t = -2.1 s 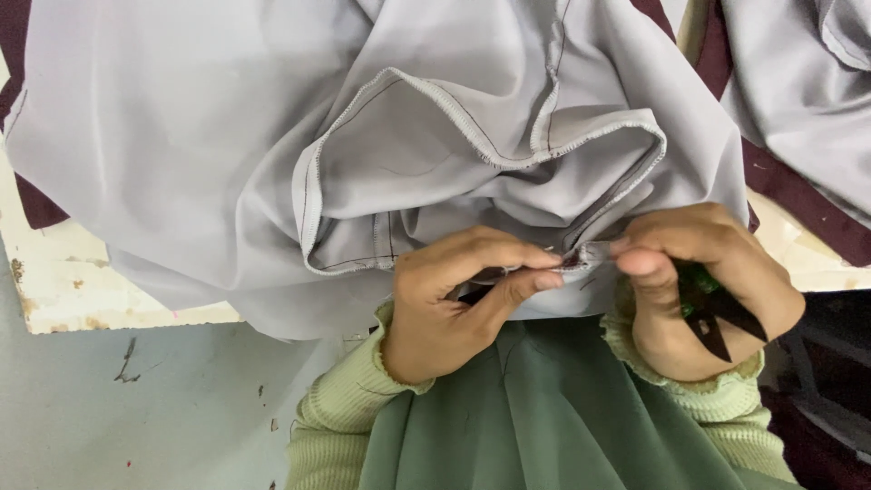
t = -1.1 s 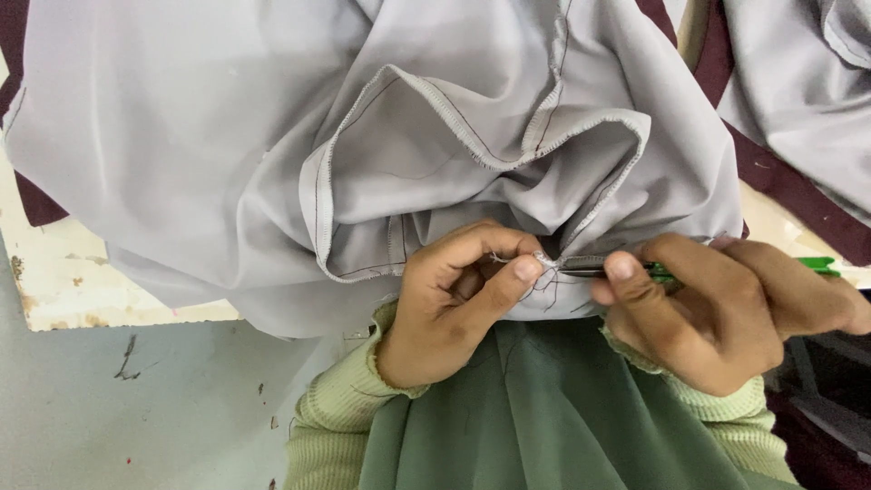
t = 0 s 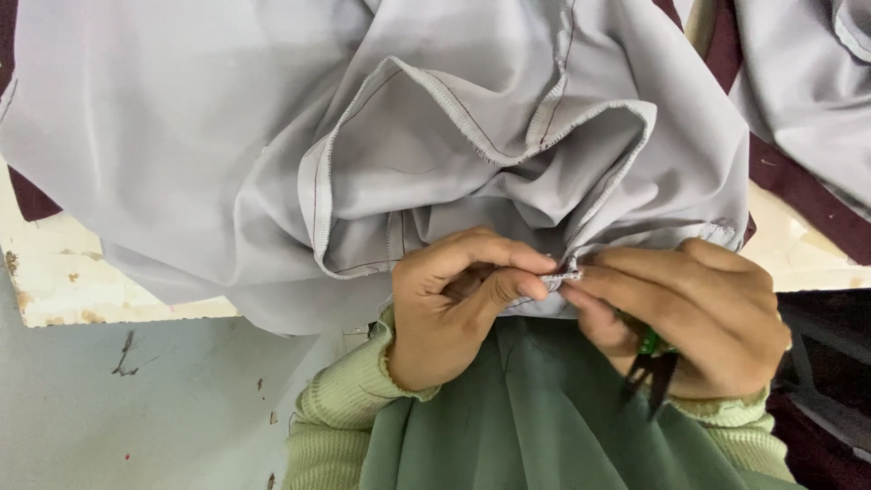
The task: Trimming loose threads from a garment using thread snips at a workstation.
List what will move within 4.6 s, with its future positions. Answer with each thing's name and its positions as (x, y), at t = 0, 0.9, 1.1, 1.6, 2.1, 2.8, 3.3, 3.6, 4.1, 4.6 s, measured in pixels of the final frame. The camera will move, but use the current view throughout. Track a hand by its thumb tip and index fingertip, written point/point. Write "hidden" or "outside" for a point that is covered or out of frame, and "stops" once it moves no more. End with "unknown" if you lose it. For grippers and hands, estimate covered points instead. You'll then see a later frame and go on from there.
green and black thread snips: (653, 354) (635, 338) (668, 335) (644, 342) (687, 284) (649, 331) (709, 395) (683, 377) (678, 356) (693, 310)
left hand: (544, 282)/(543, 264) (555, 302)/(538, 254) (564, 307)/(557, 275) (520, 274)/(502, 265) (513, 276)/(498, 270) (543, 298)/(517, 284) (553, 318)/(547, 333) (553, 319)/(554, 333) stops
right hand: (571, 287)/(576, 279) (564, 282)/(577, 269) (588, 301)/(586, 292) (664, 349)/(643, 290) (628, 284)/(632, 274) (582, 297)/(585, 272) (595, 348)/(629, 325) (585, 316)/(595, 307) (692, 352)/(699, 305) (638, 323)/(654, 295)

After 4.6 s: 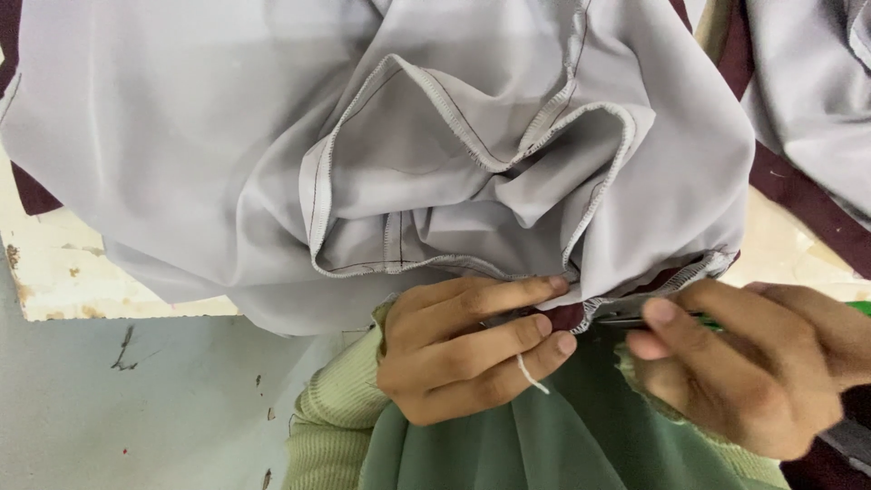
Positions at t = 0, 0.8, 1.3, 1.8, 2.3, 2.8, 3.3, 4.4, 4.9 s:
light grey garment with maroon trim: (382, 152) (378, 159) (388, 157) (391, 151) (388, 164) (398, 155) (385, 157) (400, 159) (401, 157)
green and black thread snips: (701, 323) (694, 323) (700, 320) (794, 315) (800, 380) (762, 433) (840, 436) (734, 413) (760, 361)
left hand: (560, 323)/(563, 340) (561, 329)/(558, 342) (568, 327)/(563, 336) (468, 212)/(456, 226) (655, 359)/(657, 323) (626, 299)/(617, 281) (600, 293)/(595, 277) (633, 298)/(617, 281) (637, 300)/(629, 296)
right hand: (644, 334)/(661, 306) (631, 345)/(649, 315) (632, 338)/(649, 312) (682, 309)/(748, 243) (685, 355)/(696, 318) (697, 363)/(728, 342) (743, 346)/(764, 353) (629, 315)/(661, 299) (687, 421)/(751, 307)

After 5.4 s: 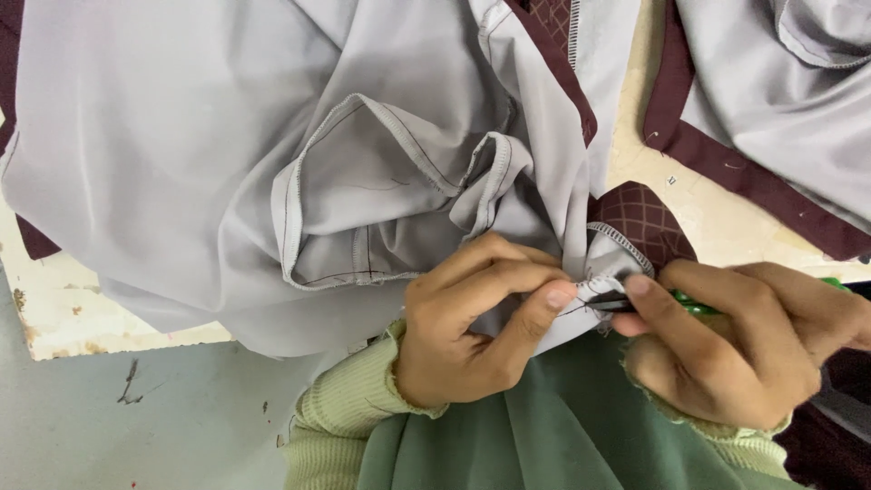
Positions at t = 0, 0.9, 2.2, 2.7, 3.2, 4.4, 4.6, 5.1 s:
light grey garment with maroon trim: (342, 176) (324, 184) (323, 186) (328, 184) (326, 178) (327, 173) stops
green and black thread snips: (694, 304) (681, 305) (648, 407) (706, 307) (678, 315) (723, 362) (741, 417) (704, 321)
left hand: (560, 286)/(566, 286) (595, 320)/(578, 290) (564, 357)/(564, 309) (557, 316)/(565, 301) (563, 307)/(566, 296) (553, 316)/(543, 288) (540, 307)/(528, 284) (535, 306)/(519, 287)
right hand: (636, 296)/(641, 285) (667, 277)/(672, 274) (607, 346)/(602, 332) (680, 328)/(679, 271) (657, 299)/(653, 279) (626, 364)/(616, 363) (671, 430)/(679, 356) (648, 317)/(652, 301)

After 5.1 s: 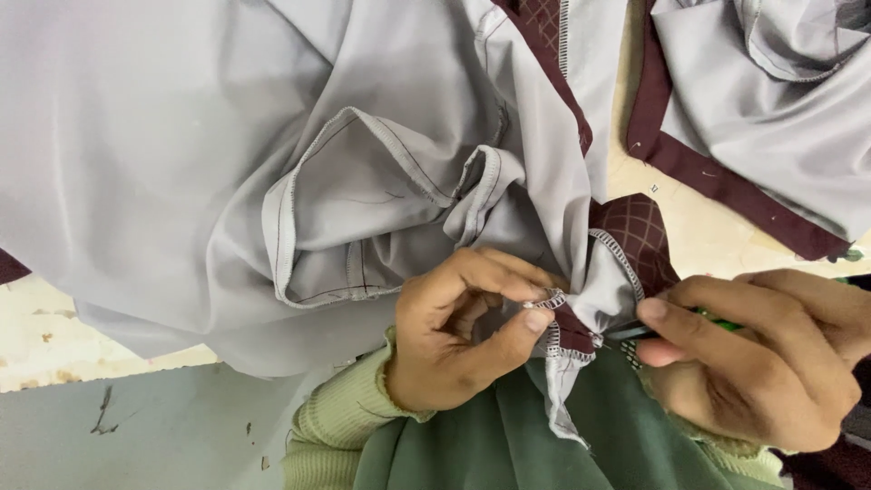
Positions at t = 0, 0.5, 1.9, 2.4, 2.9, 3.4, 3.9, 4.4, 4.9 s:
light grey garment with maroon trim: (335, 185) (335, 188) (333, 196) (337, 194) (335, 195) (338, 200) (345, 193) (350, 201) (345, 196)
green and black thread snips: (708, 324) (664, 408) (766, 358) (741, 400) (648, 428) (694, 366) (731, 316) (681, 404) (691, 388)
left hand: (546, 316)/(529, 297) (538, 300)/(514, 287) (529, 295)/(508, 290) (537, 302)/(517, 302) (536, 292)/(513, 299) (553, 313)/(526, 292) (570, 297)/(568, 280) (581, 306)/(579, 295) (604, 315)/(588, 310)
right hand: (654, 322)/(656, 306) (563, 396)/(610, 347) (729, 334)/(717, 331) (653, 379)/(645, 352) (569, 337)/(582, 329) unknown

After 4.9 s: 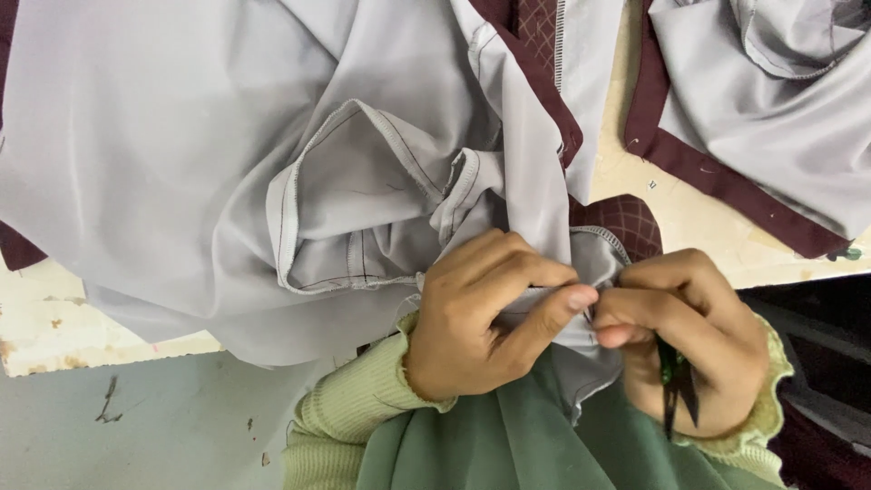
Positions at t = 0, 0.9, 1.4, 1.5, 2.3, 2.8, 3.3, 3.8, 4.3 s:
light grey garment with maroon trim: (338, 180) (322, 176) stops
green and black thread snips: (672, 370) (759, 316) (706, 413) (756, 459) (677, 307) (681, 311) (747, 425) (776, 393) (694, 300)
left hand: (584, 293)/(571, 291) (558, 292)/(554, 288) (560, 282)/(553, 291) (553, 274)/(544, 285) (550, 278)/(543, 286) (548, 273)/(542, 282) (535, 278)/(543, 279) (544, 279)/(544, 282) (543, 281)/(550, 280)
right hand: (613, 314)/(596, 314) (667, 292)/(655, 304) (619, 370)/(620, 343) (621, 440)/(647, 389) (625, 294)/(619, 284) (642, 311)/(629, 295) (720, 368)/(718, 340) (685, 347)/(680, 355) (639, 309)/(645, 284)

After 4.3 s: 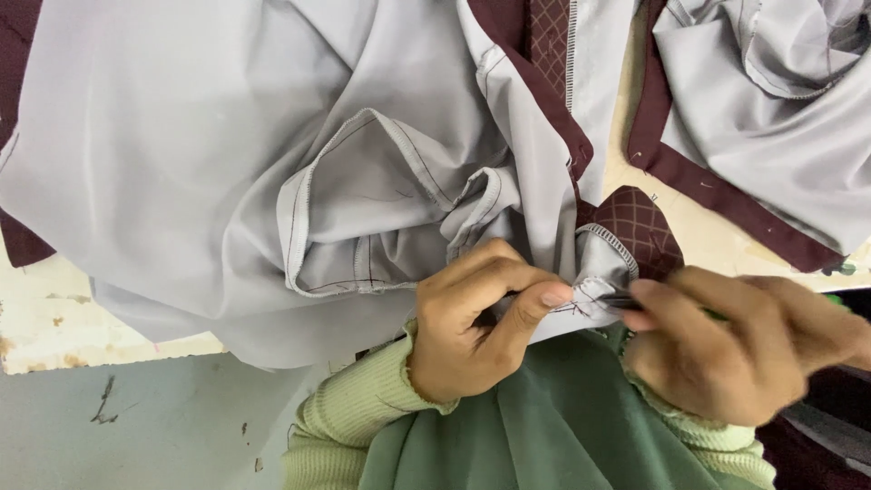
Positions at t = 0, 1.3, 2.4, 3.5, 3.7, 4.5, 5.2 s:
light grey garment with maroon trim: (346, 185) (354, 189) (318, 167) (359, 183) (353, 175) (346, 180) (333, 198)
green and black thread snips: (701, 312) (832, 394) (523, 311) (648, 345) (753, 320) (801, 325) (652, 348)
right hand: (648, 320)/(653, 295) (779, 352)/(786, 351) (461, 295)/(453, 293) (579, 355)/(615, 298) (655, 255)/(704, 239) (694, 311)/(712, 250) (569, 292)/(580, 287)

